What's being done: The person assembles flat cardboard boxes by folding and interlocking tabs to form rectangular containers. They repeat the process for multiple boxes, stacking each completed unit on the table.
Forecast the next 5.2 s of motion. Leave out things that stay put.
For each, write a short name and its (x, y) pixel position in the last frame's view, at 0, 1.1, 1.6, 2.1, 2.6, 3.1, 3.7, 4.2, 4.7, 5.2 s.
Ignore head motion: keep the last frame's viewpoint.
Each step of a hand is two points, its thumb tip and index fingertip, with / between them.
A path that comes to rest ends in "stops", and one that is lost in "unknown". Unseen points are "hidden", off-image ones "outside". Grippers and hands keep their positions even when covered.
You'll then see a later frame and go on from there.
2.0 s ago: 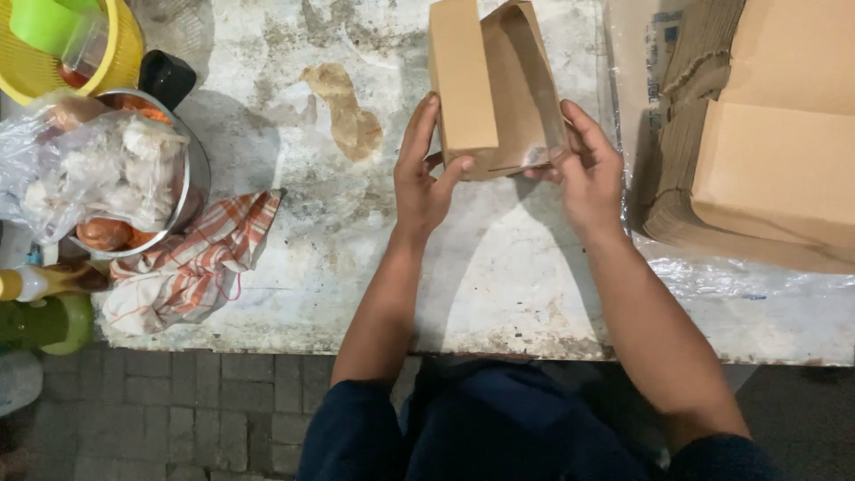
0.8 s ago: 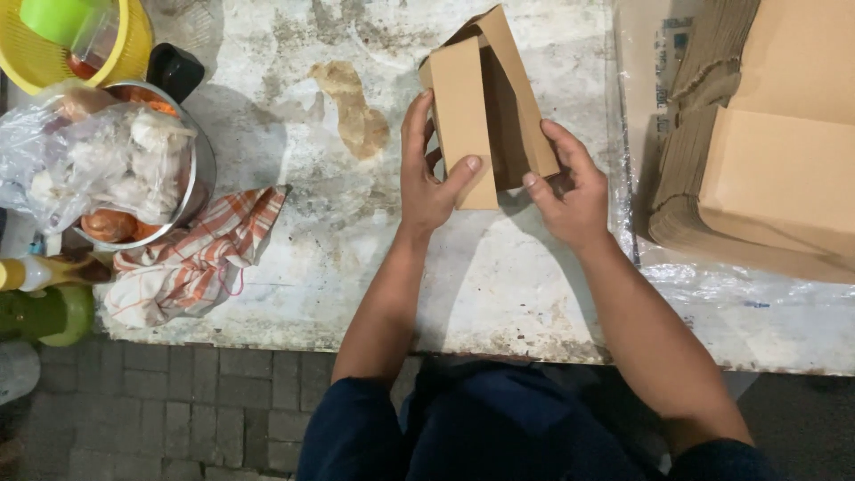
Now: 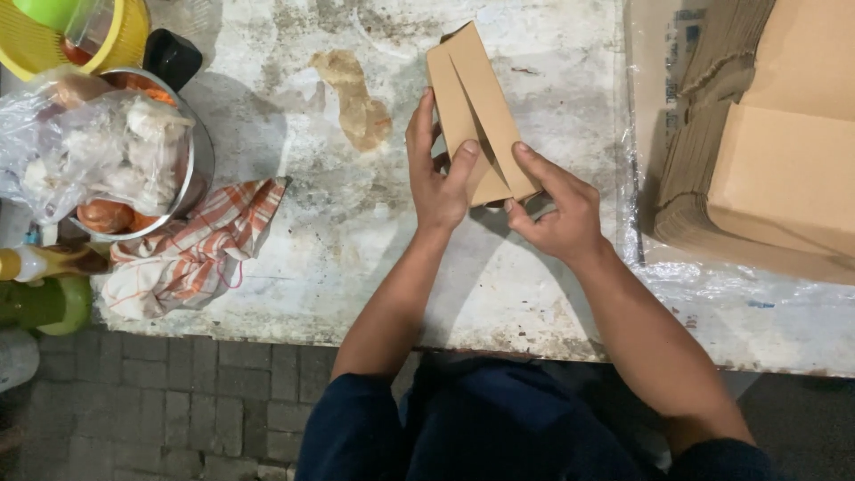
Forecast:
brown cardboard box: (481, 118) (453, 125) (469, 111) outside outside outside outside outside outside hidden
brown cardboard box: (795, 118) (795, 118) (795, 118) (795, 118) (795, 118) (815, 118) (779, 124) outside (598, 137) (548, 90)
left hand: (469, 141)/(426, 95) (489, 165)/(407, 120) (466, 147)/(444, 116) outside outside (781, 245)/(794, 191) (753, 218)/(760, 185) outside (480, 176)/(489, 179) (582, 261)/(573, 220)
right hand: (511, 194)/(524, 151) (495, 201)/(486, 169) (532, 163)/(557, 139) (515, 178)/(516, 175) (518, 173)/(516, 172) (554, 180)/(551, 177) (678, 201)/(658, 190) (725, 204)/(689, 182) (776, 102)/(698, 65) (690, 100)/(607, 87)

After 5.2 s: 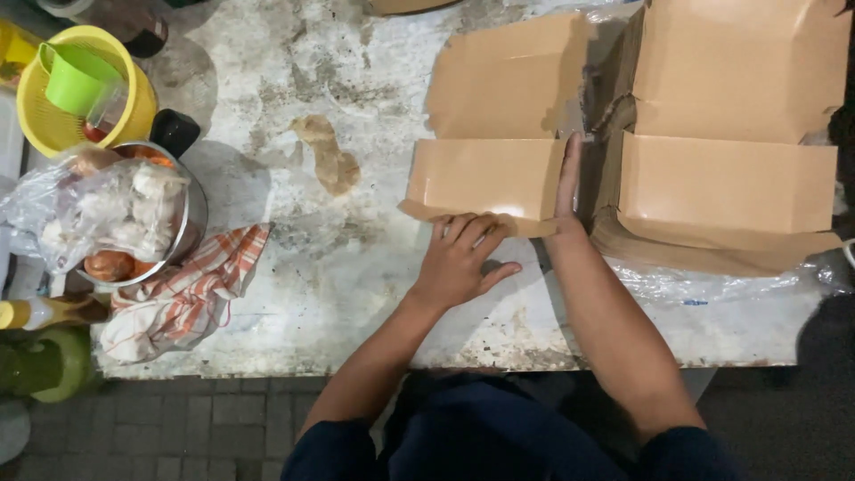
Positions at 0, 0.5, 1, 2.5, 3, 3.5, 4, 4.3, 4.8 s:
brown cardboard box: (494, 131) (449, 127) (428, 120) (429, 126) (451, 111) (474, 110) stops
left hand: (521, 265)/(508, 230) (498, 214)/(502, 212) (469, 189)/(473, 194) (474, 195)/(474, 180) (401, 166)/(358, 149) (440, 181)/(439, 174) (459, 192)/(455, 184) (457, 192)/(438, 165) (461, 197)/(447, 168)
right hand: (580, 125)/(525, 122) (497, 166)/(505, 146) (490, 177)/(493, 155) (481, 190)/(488, 170) (510, 159)/(519, 133) (465, 201)/(467, 199) (477, 196)/(477, 185) (471, 199)/(469, 185) (466, 203)/(466, 195)

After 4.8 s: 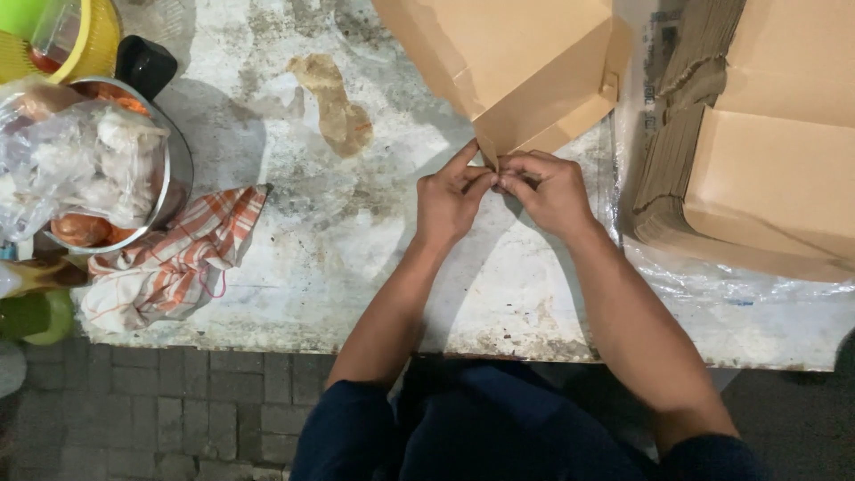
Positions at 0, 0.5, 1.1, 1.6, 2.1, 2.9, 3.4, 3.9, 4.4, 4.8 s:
brown cardboard box: (514, 64) (498, 65) (459, 99) (440, 114) (490, 123) (537, 127) (544, 128) (518, 113) (476, 141) (436, 142)
left hand: (493, 175)/(479, 139) (443, 156)/(417, 113) (509, 180)/(488, 138) (467, 177)/(480, 176) (464, 175)/(443, 162) (471, 187)/(478, 187) (469, 198)/(482, 195) (457, 175)/(430, 146) (392, 162)/(385, 143) (520, 177)/(507, 158)
right hand: (497, 183)/(498, 174) (580, 132)/(606, 106) (518, 157)/(528, 125) (512, 165)/(499, 131) (492, 186)/(488, 170) (502, 182)/(503, 179) (496, 191)/(498, 181) (475, 225)/(468, 175) (537, 148)/(563, 107) (540, 146)/(524, 137)

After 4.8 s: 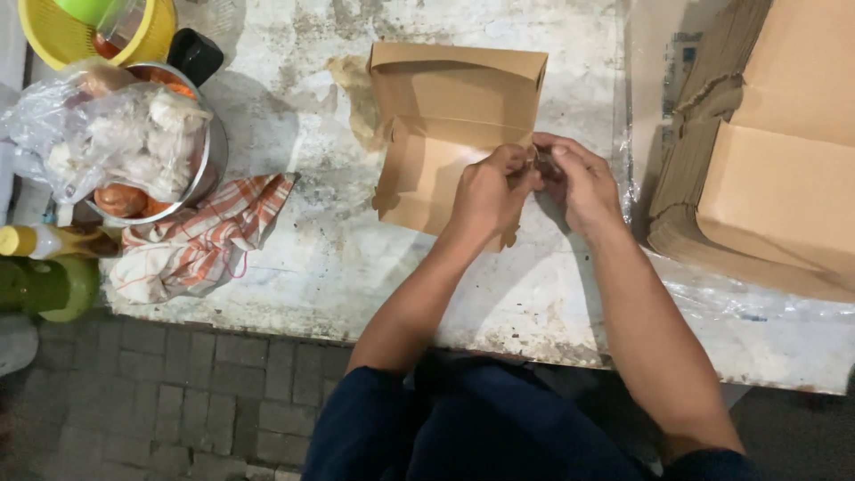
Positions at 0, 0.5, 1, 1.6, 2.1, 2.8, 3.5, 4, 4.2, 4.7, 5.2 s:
brown cardboard box: (457, 139) (447, 163) (459, 168) (448, 153) (442, 131) (438, 145) (430, 150) (431, 153) (439, 150) (452, 147) (456, 130)
left hand: (536, 177)/(525, 158) (499, 177)/(500, 176) (521, 174)/(505, 200) (526, 172)/(518, 164) (496, 164)/(497, 147) (489, 156)/(481, 161) (495, 160)/(497, 180) (511, 161)/(502, 176) (513, 172)/(502, 183) (514, 169)/(503, 166) (528, 180)/(527, 159)
right hand: (557, 149)/(542, 140) (530, 162)/(543, 150) (535, 160)/(555, 166) (530, 167)/(528, 157) (527, 168)/(520, 153) (507, 198)/(518, 195) (510, 184)/(525, 191) (511, 183)/(526, 176) (507, 188)/(526, 180) (518, 176)/(532, 184) (511, 179)/(530, 156)

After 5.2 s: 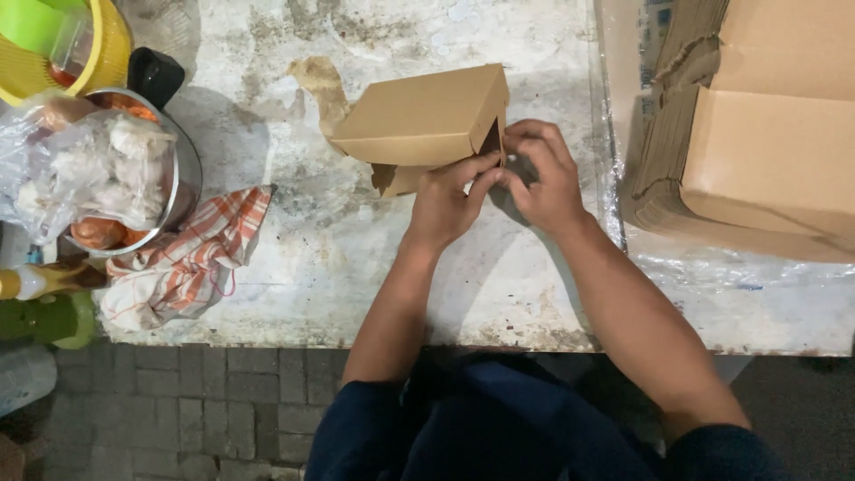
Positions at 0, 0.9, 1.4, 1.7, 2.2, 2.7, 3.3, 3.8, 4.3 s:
brown cardboard box: (425, 126) (435, 118) (486, 90) (430, 85) (405, 133) (412, 136) (411, 135) (407, 130) (449, 85)
left hand: (504, 171)/(500, 149) (495, 156)/(479, 152) (445, 156)/(451, 164) (473, 154)/(489, 143) (489, 154)/(489, 141) (489, 160)/(491, 150) (492, 160)/(496, 155) (492, 162)/(504, 153) (491, 165)/(479, 152)
right hand: (487, 170)/(505, 144) (531, 142)/(534, 140) (585, 112)/(584, 90) (505, 162)/(510, 136) (500, 149)/(492, 150) (510, 147)/(498, 156) (504, 150)/(520, 147) (514, 146)/(509, 143) (510, 148)/(534, 96)

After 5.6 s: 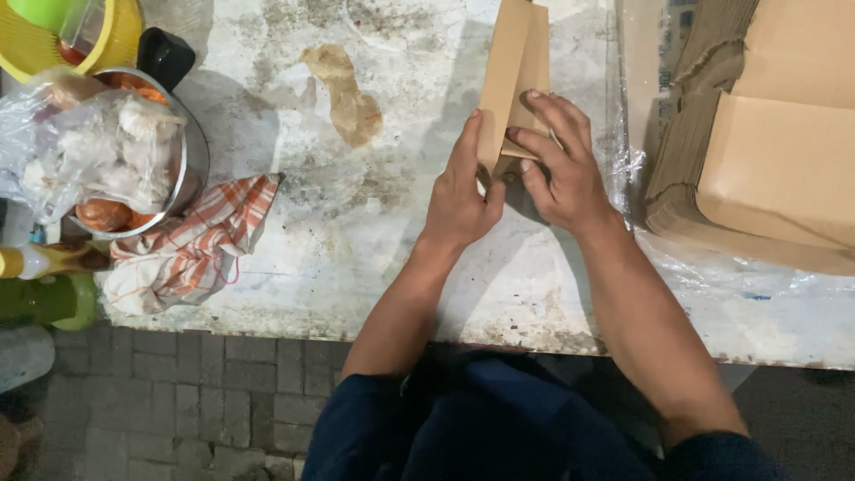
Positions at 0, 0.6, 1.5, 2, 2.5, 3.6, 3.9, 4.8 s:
brown cardboard box: (516, 87) (513, 89) (517, 79) (512, 79) outside outside stops
brown cardboard box: (787, 107) (787, 107) (787, 107) (787, 107) (787, 107) (787, 107) (790, 108) outside
left hand: (493, 177)/(479, 112) (488, 176)/(461, 113) (522, 172)/(502, 114) (520, 161)/(461, 110) outside (698, 23)/outside (788, 263)/(806, 192) outside
right hand: (522, 157)/(508, 128) (523, 167)/(506, 140) (533, 175)/(551, 87) (525, 215)/(541, 106) (493, 177)/(481, 158) (491, 166)/(490, 160) (493, 178)/(488, 173) (496, 181)/(488, 169)

